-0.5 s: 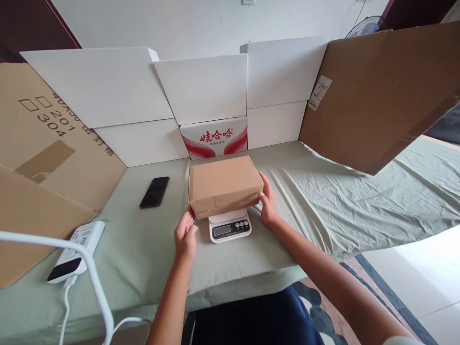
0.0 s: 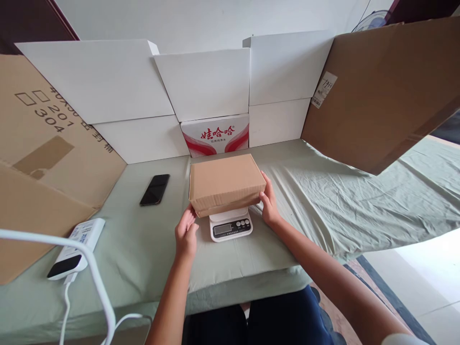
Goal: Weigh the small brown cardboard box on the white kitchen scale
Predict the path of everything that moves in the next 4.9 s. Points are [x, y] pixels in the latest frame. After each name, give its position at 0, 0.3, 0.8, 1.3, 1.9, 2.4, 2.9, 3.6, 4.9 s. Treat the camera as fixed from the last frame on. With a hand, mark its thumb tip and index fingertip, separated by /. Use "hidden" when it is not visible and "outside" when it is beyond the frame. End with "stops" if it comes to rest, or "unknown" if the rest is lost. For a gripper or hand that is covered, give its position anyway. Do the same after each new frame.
small brown cardboard box: [226, 183] [227, 183] [227, 182] [227, 181] [228, 181] [229, 182] [229, 183] [227, 183] [222, 161]
left hand: [198, 222]/[195, 202] [198, 221]/[195, 202] [199, 220]/[196, 200] [200, 221]/[197, 202] [199, 222]/[197, 203] [200, 224]/[198, 206] [200, 223]/[199, 205] [198, 223]/[197, 205] [202, 190]/[200, 179]
right hand: [260, 192]/[259, 173] [260, 191]/[259, 173] [260, 189]/[260, 171] [260, 189]/[260, 172] [259, 192]/[259, 175] [258, 193]/[260, 176] [258, 195]/[260, 177] [260, 193]/[260, 175] [247, 168]/[250, 154]

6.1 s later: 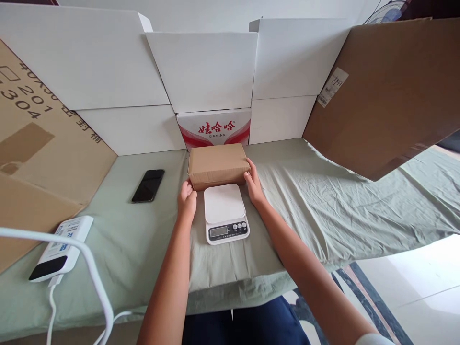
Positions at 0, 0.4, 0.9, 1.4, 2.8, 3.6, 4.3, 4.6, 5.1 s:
small brown cardboard box: [218, 166] [218, 166] [219, 162] [220, 174] [224, 186] [219, 160] [218, 165] stops
left hand: [197, 193]/[195, 177] [198, 193]/[195, 177] [198, 193]/[192, 176] [195, 215]/[189, 193] [195, 227]/[187, 205] [196, 190]/[195, 177] [189, 187]/[185, 174] [195, 192]/[193, 175] [194, 209]/[185, 186]
right hand: [245, 171]/[246, 159] [245, 171]/[246, 159] [245, 174]/[251, 156] [252, 193]/[257, 169] [260, 201]/[263, 177] [244, 169]/[247, 153] [247, 171]/[251, 156] [241, 173]/[245, 157] [249, 191]/[257, 165]

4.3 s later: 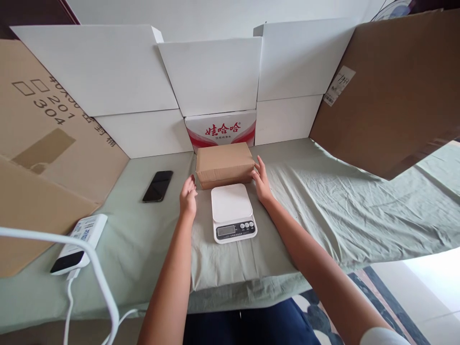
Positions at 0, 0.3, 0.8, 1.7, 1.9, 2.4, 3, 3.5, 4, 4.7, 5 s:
small brown cardboard box: [225, 165] [224, 165] [226, 167] [230, 185] [230, 185] [230, 186] [230, 187] [229, 154] [227, 165] stops
left hand: [196, 187]/[193, 175] [202, 192]/[200, 175] [202, 208]/[193, 185] [195, 229]/[194, 208] [195, 230]/[194, 209] [193, 231]/[190, 207] [196, 230]/[194, 209] [202, 186]/[201, 174] [201, 183]/[202, 176] [196, 181]/[196, 175] [196, 180]/[196, 174]
right hand: [253, 170]/[257, 156] [248, 172]/[251, 157] [256, 189]/[263, 164] [265, 203]/[267, 180] [266, 203]/[266, 182] [269, 204]/[271, 179] [268, 202]/[267, 180] [259, 166]/[262, 148] [252, 169]/[253, 156] [257, 167]/[256, 155] [257, 166]/[255, 156]

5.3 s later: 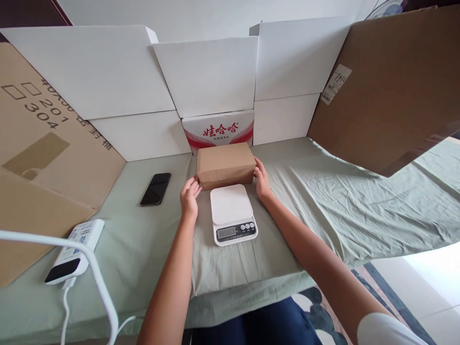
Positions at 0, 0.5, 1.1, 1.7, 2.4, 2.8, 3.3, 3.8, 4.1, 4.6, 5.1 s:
small brown cardboard box: [226, 166] [226, 166] [227, 164] [229, 174] [230, 186] [230, 187] [229, 186] [227, 186] [226, 169] stops
left hand: [195, 183]/[196, 176] [196, 183]/[196, 176] [200, 187]/[200, 176] [200, 204]/[197, 190] [200, 217]/[195, 205] [195, 217]/[191, 206] [199, 217]/[195, 206] [196, 218]/[192, 204] [195, 200]/[191, 186] [206, 189]/[202, 177] [202, 189]/[196, 177]
right hand: [256, 167]/[252, 157] [257, 166]/[252, 157] [252, 169]/[255, 154] [258, 185]/[266, 164] [264, 194]/[265, 174] [267, 193]/[268, 172] [268, 192]/[264, 172] [265, 193]/[263, 172] [262, 181]/[266, 159] [248, 170]/[252, 155] [245, 174]/[252, 157]

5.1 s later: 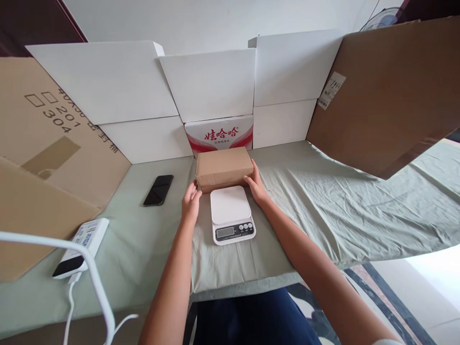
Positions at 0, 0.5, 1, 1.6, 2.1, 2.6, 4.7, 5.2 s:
small brown cardboard box: [224, 169] [225, 163] [231, 189] [230, 189] [229, 189] [230, 190] [222, 168] [224, 164]
left hand: [202, 190]/[197, 179] [204, 195]/[194, 180] [201, 226]/[194, 207] [198, 222]/[193, 207] [197, 222]/[193, 208] [198, 221]/[192, 206] [197, 185]/[196, 177] [195, 188]/[196, 177]
right hand: [243, 176]/[250, 160] [244, 180]/[259, 156] [258, 207]/[269, 181] [258, 204]/[265, 182] [259, 203]/[265, 181] [261, 201]/[265, 179] [245, 170]/[249, 158] [244, 175]/[254, 156]

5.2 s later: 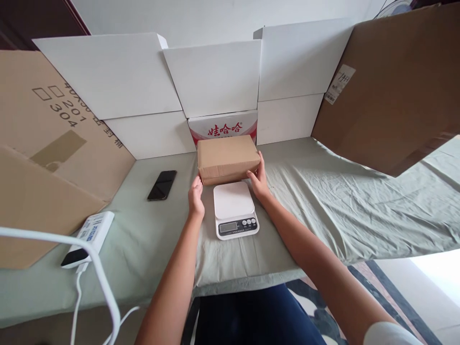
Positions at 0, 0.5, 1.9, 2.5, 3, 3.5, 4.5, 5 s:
small brown cardboard box: [228, 159] [230, 179] [231, 185] [231, 185] [229, 151] [228, 164] [227, 164] [225, 160]
left hand: [198, 183]/[199, 173] [193, 219]/[192, 199] [191, 221]/[182, 202] [202, 221]/[190, 202] [197, 181]/[193, 167] [207, 185]/[202, 171] [210, 190]/[204, 171] [206, 190]/[197, 172]
right hand: [248, 170]/[258, 152] [259, 198]/[269, 173] [275, 191]/[278, 171] [269, 194]/[270, 173] [263, 168]/[267, 147] [250, 166]/[253, 154] [253, 167]/[254, 154] [252, 174]/[255, 155]

